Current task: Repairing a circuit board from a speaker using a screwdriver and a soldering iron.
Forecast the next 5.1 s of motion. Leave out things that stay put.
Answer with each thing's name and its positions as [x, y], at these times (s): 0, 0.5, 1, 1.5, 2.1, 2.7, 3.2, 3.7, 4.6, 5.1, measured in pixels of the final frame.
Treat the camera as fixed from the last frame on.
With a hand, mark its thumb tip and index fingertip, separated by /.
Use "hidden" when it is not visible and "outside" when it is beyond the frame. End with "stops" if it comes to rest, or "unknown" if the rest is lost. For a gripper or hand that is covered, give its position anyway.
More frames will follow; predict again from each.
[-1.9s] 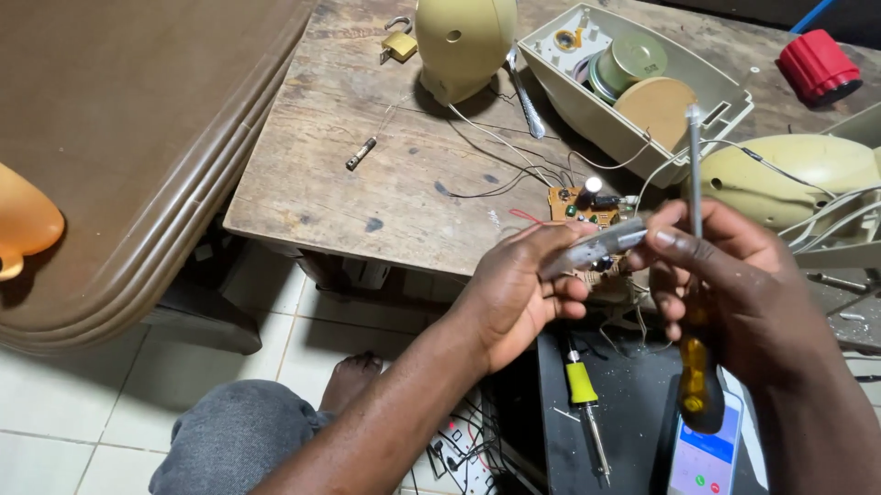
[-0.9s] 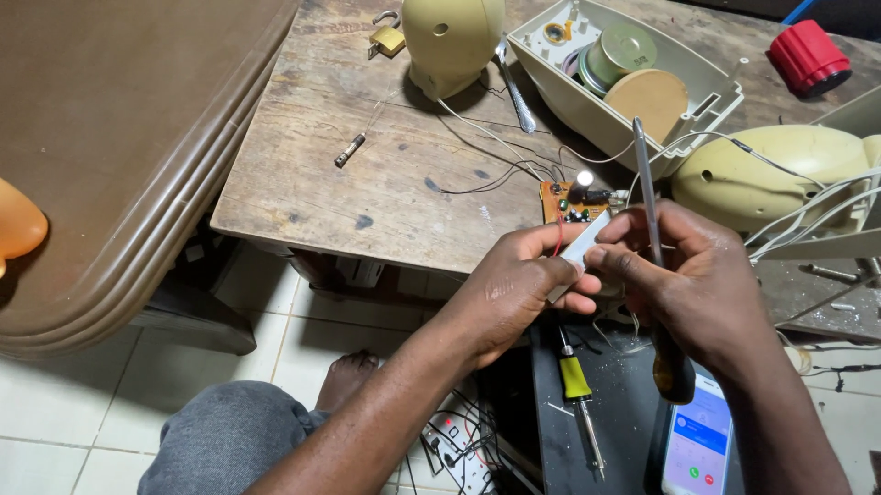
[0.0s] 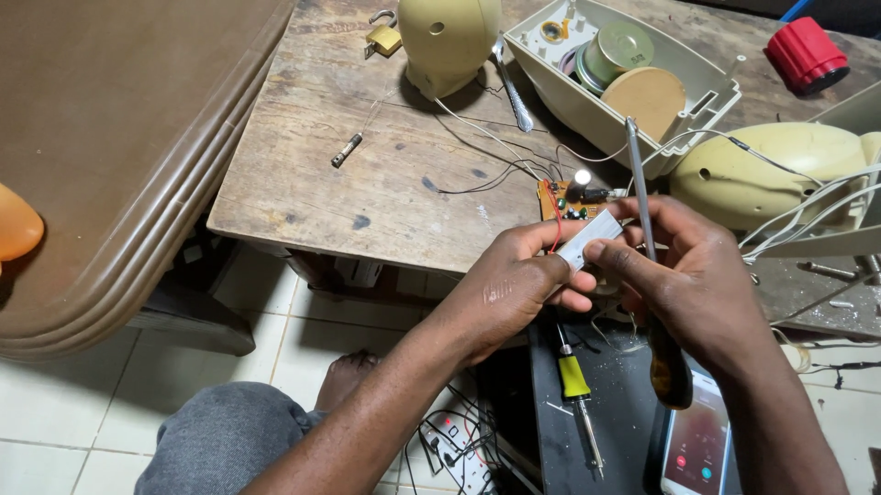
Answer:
screwdriver with yellow and black handle: [652, 264] [664, 261] [680, 258] [639, 259] [655, 273] [662, 289] [650, 283] [636, 277] [622, 272] [617, 270]
flat silver metal heat sink: [585, 245] [591, 240] [553, 208] [527, 212] [510, 253] [528, 205] [518, 199] [527, 198] [523, 202] [525, 205]
orange circuit board with wires: [577, 223] [577, 223] [577, 223] [579, 234] [580, 233] [583, 233] [575, 230] [567, 224] stops
left hand: [568, 272]/[609, 237] [584, 263]/[597, 255] [545, 219]/[556, 228] [517, 228]/[512, 235] [508, 265]/[489, 278] [519, 219]/[520, 202] [512, 219]/[507, 219] [516, 218]/[513, 218] [521, 222]/[515, 218] [523, 225]/[518, 222]
right hand: [590, 251]/[601, 215] [598, 244]/[618, 220] [619, 225]/[624, 220] [596, 242]/[592, 229] [613, 243]/[609, 219] [609, 241]/[630, 272] [600, 232]/[611, 249] [590, 225]/[616, 248] [582, 226]/[609, 247] [581, 227]/[609, 244]

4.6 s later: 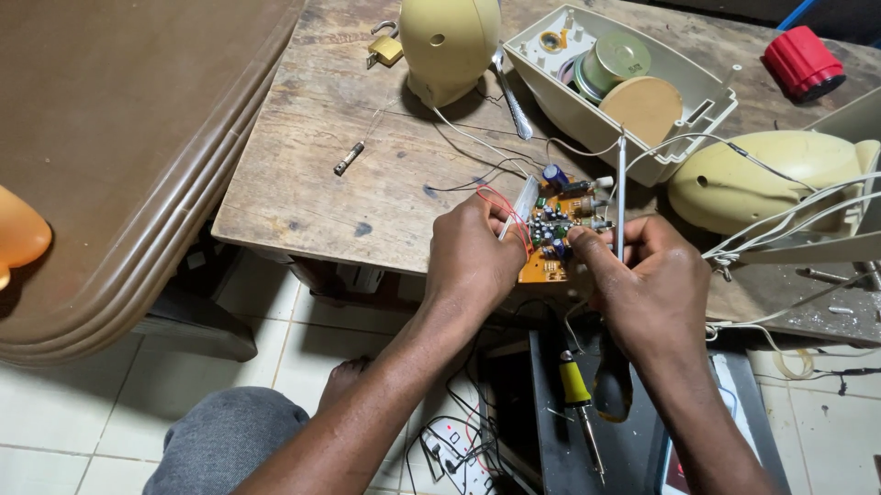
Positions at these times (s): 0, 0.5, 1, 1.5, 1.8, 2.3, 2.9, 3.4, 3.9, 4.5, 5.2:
flat silver metal heat sink: [520, 209] [522, 212] [526, 210] [530, 204] [530, 200] [535, 199] [541, 189] [535, 191] [552, 183] [533, 188] [479, 211]
orange circuit board with wires: [555, 231] [556, 230] [560, 226] [561, 223] [561, 219] [563, 220] [566, 212] [561, 212] [569, 204] [565, 205] [537, 227]
left hand: [519, 228]/[512, 224] [520, 231]/[516, 228] [524, 233]/[522, 231] [524, 237]/[534, 209] [534, 228]/[531, 207] [524, 227]/[532, 215] [532, 221]/[536, 203] [533, 223]/[530, 201] [557, 215]/[546, 194] [531, 203]/[522, 181] [480, 234]/[466, 208]
right hand: [578, 233]/[605, 253] [577, 233]/[605, 250] [576, 233]/[605, 252] [579, 230]/[601, 246] [577, 231]/[599, 246] [578, 229]/[599, 246] [582, 226]/[612, 244] [574, 233]/[602, 247] [580, 238]/[588, 245] [584, 239]/[587, 241] [570, 241]/[575, 247]

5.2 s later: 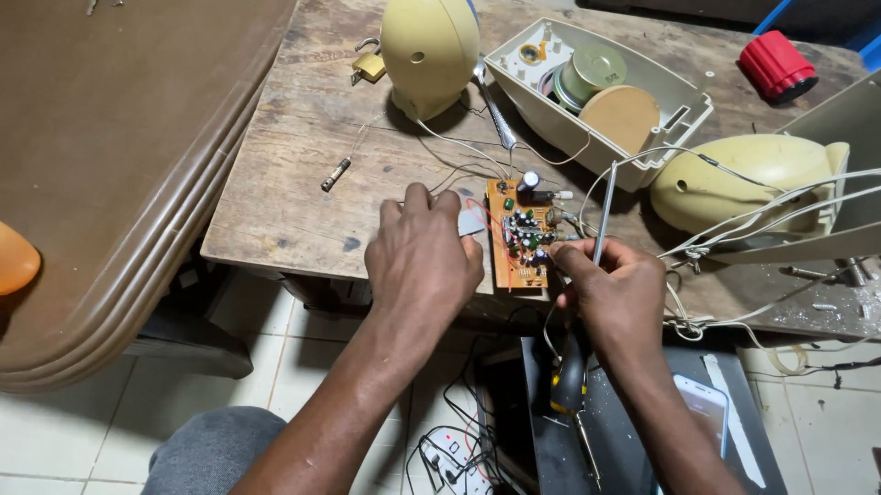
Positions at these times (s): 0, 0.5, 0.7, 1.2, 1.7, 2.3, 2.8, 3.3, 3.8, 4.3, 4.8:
screwdriver with yellow and black handle: [591, 285] [586, 284] [586, 286] [570, 285] [536, 293] stops
flat silver metal heat sink: [465, 221] hidden hidden hidden hidden [457, 234] [458, 235] [443, 235] hidden hidden hidden
left hand: [467, 244]/[452, 219] [492, 247]/[495, 223] [493, 248]/[496, 227] [492, 247]/[490, 239] [489, 246]/[486, 248] [432, 238]/[443, 227] [438, 230]/[440, 233] [487, 244]/[489, 226] [483, 247]/[495, 236] [486, 251]/[496, 235] [485, 252]/[502, 237]
right hand: [555, 248]/[560, 254] [546, 254]/[551, 258] [548, 252]/[553, 256] [537, 260]/[535, 242] [511, 267]/[498, 238] [502, 270]/[499, 243] stops

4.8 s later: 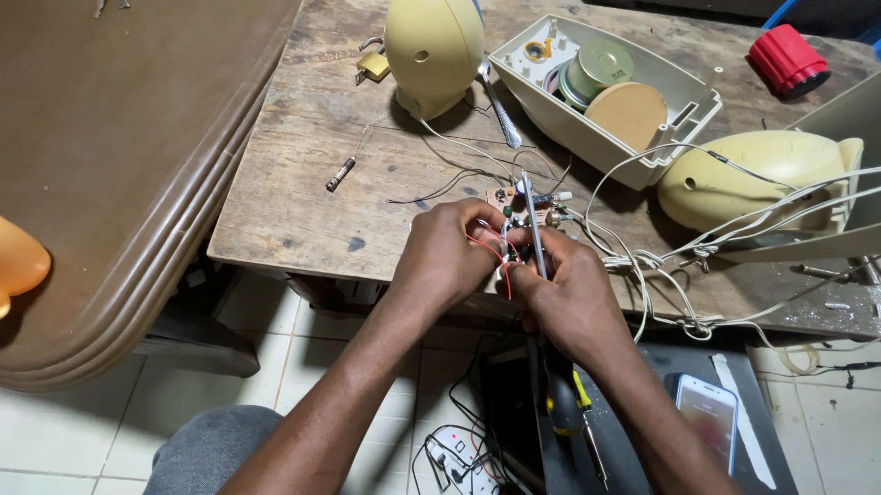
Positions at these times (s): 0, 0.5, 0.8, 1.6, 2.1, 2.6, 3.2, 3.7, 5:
flat silver metal heat sink: hidden hidden hidden [464, 234] [486, 231] [496, 224] [499, 227] [500, 227] [505, 222]
left hand: [490, 250]/[508, 235] [496, 236]/[508, 232] [493, 241]/[507, 238] [444, 244]/[447, 233] [494, 254]/[478, 219] [503, 265]/[501, 215] [503, 262]/[513, 217] [510, 257]/[512, 224] [503, 229]/[511, 217]
right hand: [512, 270]/[504, 245] [507, 262]/[512, 235] [505, 260]/[510, 237] [509, 259]/[510, 243] [509, 259]/[510, 240] [508, 257]/[509, 238] [511, 253]/[509, 238] [514, 250]/[509, 238] [526, 258]/[510, 240]

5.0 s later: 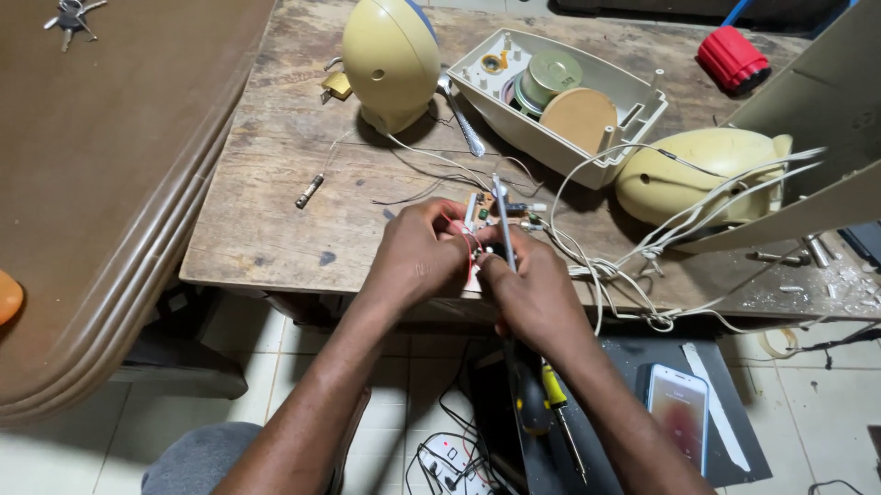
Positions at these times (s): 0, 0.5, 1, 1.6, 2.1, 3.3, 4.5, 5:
screwdriver with yellow and black handle: [516, 296] [527, 287] [543, 290] [559, 303] [615, 293] [618, 280] [619, 273] [619, 266]
left hand: [466, 235]/[475, 222] [470, 247]/[482, 227] [487, 254]/[473, 222] [492, 241]/[477, 216] [484, 238]/[472, 207] [487, 250]/[475, 208] stops
right hand: [488, 261]/[474, 244] [495, 249]/[484, 242] [505, 265]/[485, 247] [506, 283]/[487, 242] [592, 296]/[550, 282] [624, 302]/[588, 268] [637, 298]/[619, 280] [661, 303]/[662, 268]

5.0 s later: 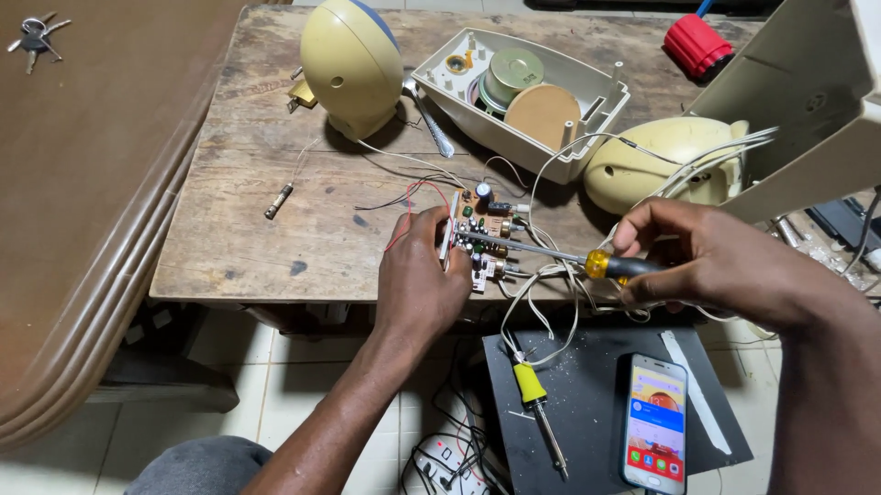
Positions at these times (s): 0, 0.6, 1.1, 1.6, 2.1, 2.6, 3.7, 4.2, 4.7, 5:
screwdriver with yellow and black handle: [584, 261] [581, 240] [579, 240] [573, 241] [574, 248] [573, 245] [576, 241] [575, 257] [550, 256] [553, 265]
flat silver metal heat sink: [449, 228] [445, 227] [445, 227] [437, 226] [437, 225] [440, 223] [439, 208] [438, 202] [422, 194] [426, 197]
orange circuit board with wires: [479, 239] [476, 238] [475, 237] [468, 237] [470, 238] [469, 236] [467, 224] [470, 219] [457, 211] [457, 217]
left hand: [450, 250]/[449, 211] [449, 249]/[444, 213] [453, 249]/[445, 213] [445, 249]/[442, 220] [446, 248]/[442, 219] [446, 243]/[446, 231] [439, 235]/[441, 209] [441, 234]/[449, 194] [432, 226]/[439, 190] [428, 231]/[432, 186]
right hand: [625, 296]/[624, 261] [649, 257]/[641, 227] [646, 268]/[648, 235] [651, 258]/[646, 239] [634, 263]/[637, 255] [632, 279]/[637, 245] [622, 278]/[622, 239] [605, 299]/[604, 261] [570, 286]/[580, 274] [581, 276]/[582, 279]

